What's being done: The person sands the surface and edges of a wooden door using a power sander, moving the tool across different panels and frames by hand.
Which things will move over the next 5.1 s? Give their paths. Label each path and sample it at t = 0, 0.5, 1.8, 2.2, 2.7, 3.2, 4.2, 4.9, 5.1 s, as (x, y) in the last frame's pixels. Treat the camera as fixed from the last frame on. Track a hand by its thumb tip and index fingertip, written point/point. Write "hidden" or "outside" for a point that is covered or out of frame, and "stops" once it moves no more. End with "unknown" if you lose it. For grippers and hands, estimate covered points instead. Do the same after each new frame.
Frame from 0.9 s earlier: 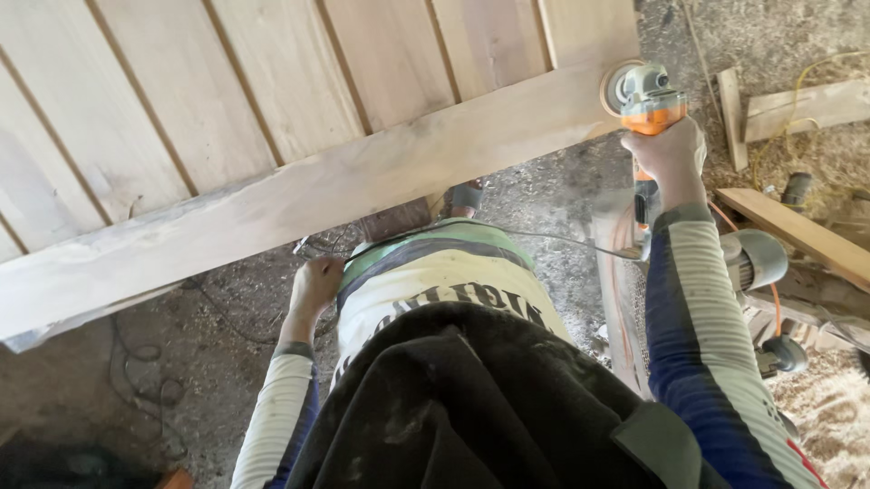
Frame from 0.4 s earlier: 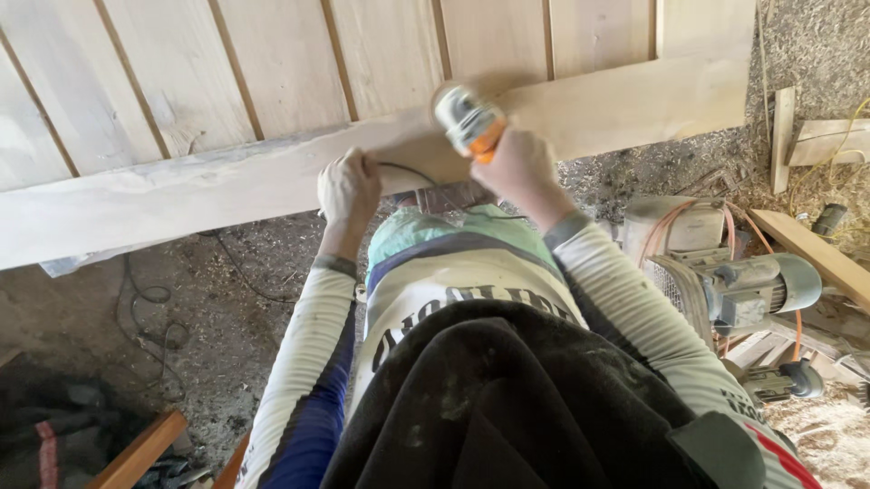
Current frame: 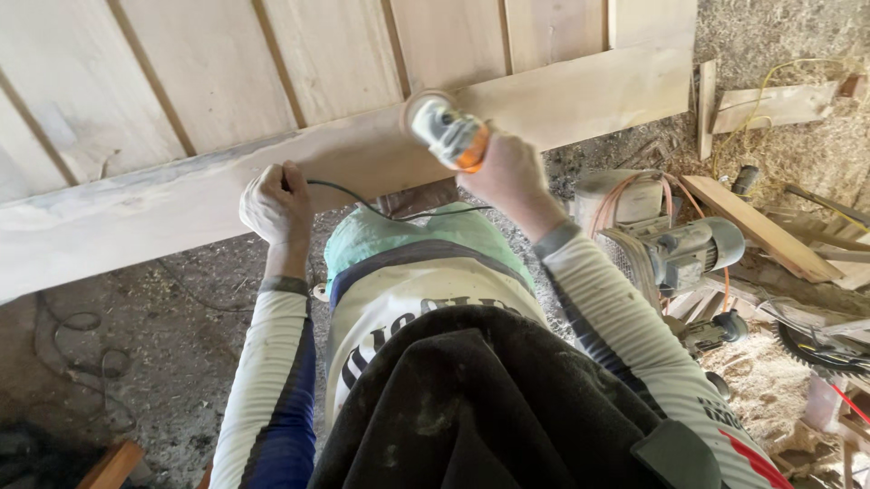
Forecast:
orange and grey power sander: (459, 140) (588, 131) (643, 126) (611, 104) (613, 123) (610, 150) (418, 201) (570, 176) (605, 167)
black power cord: (381, 213) (392, 246) (424, 236) (424, 232) (420, 227) (431, 239) (366, 200) (426, 222) (433, 222)
left hand: (291, 162)/(291, 189) (243, 178)/(258, 198) (262, 173)/(268, 190) (264, 168)/(272, 188) (270, 160)/(276, 180) (290, 153)/(293, 171) (284, 160)/(286, 183) (280, 160)/(284, 182) (276, 163)/(281, 184)
right hand: (461, 173)/(474, 148) (573, 162)/(592, 144) (618, 155)/(643, 138) (592, 140)/(614, 124) (596, 152)/(620, 142) (590, 165)/(616, 156) (437, 217)/(447, 189) (560, 204)/(580, 189) (594, 194)/(608, 178)

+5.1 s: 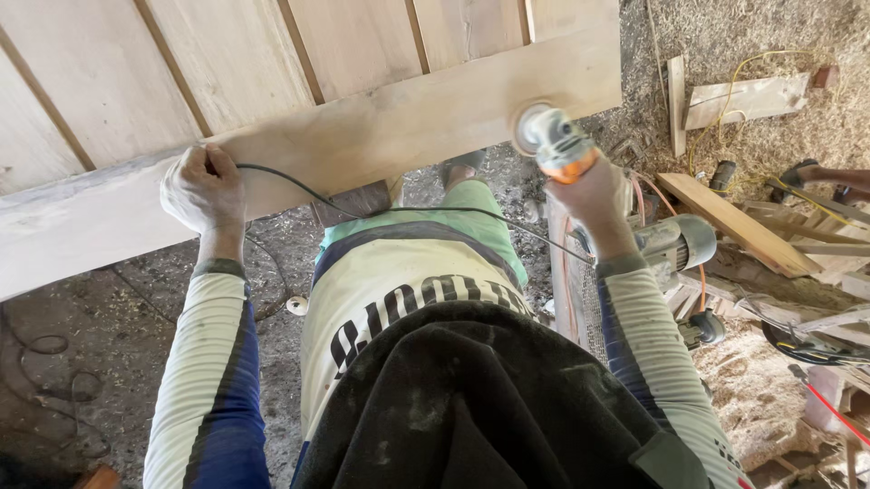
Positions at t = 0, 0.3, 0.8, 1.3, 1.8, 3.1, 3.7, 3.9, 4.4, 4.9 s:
orange and grey power sander: (561, 149) (638, 133) (593, 128) (602, 135) (599, 101) (301, 174) (530, 148) (606, 130) (483, 126) (320, 129)
black power cord: (387, 211) (396, 208) (371, 232) (374, 230) (391, 225) (305, 242) (390, 208) (399, 213) (379, 210) (289, 199)
left hand: (208, 147)/(215, 170) (205, 146)/(213, 171) (159, 190)/(169, 198) (193, 166)/(200, 194) (208, 165)/(216, 190) (214, 267)/(232, 279) (197, 169)/(205, 194) (207, 166)/(213, 192) (205, 165)/(217, 189) (186, 158)/(202, 189)
right hand: (551, 178)/(565, 161) (611, 157)/(629, 146) (569, 155)/(586, 148) (570, 155)/(588, 154) (575, 138)/(594, 126) (330, 191)/(337, 163) (526, 184)/(539, 166) (587, 170)/(606, 154) (478, 163)/(491, 145) (346, 158)/(355, 130)

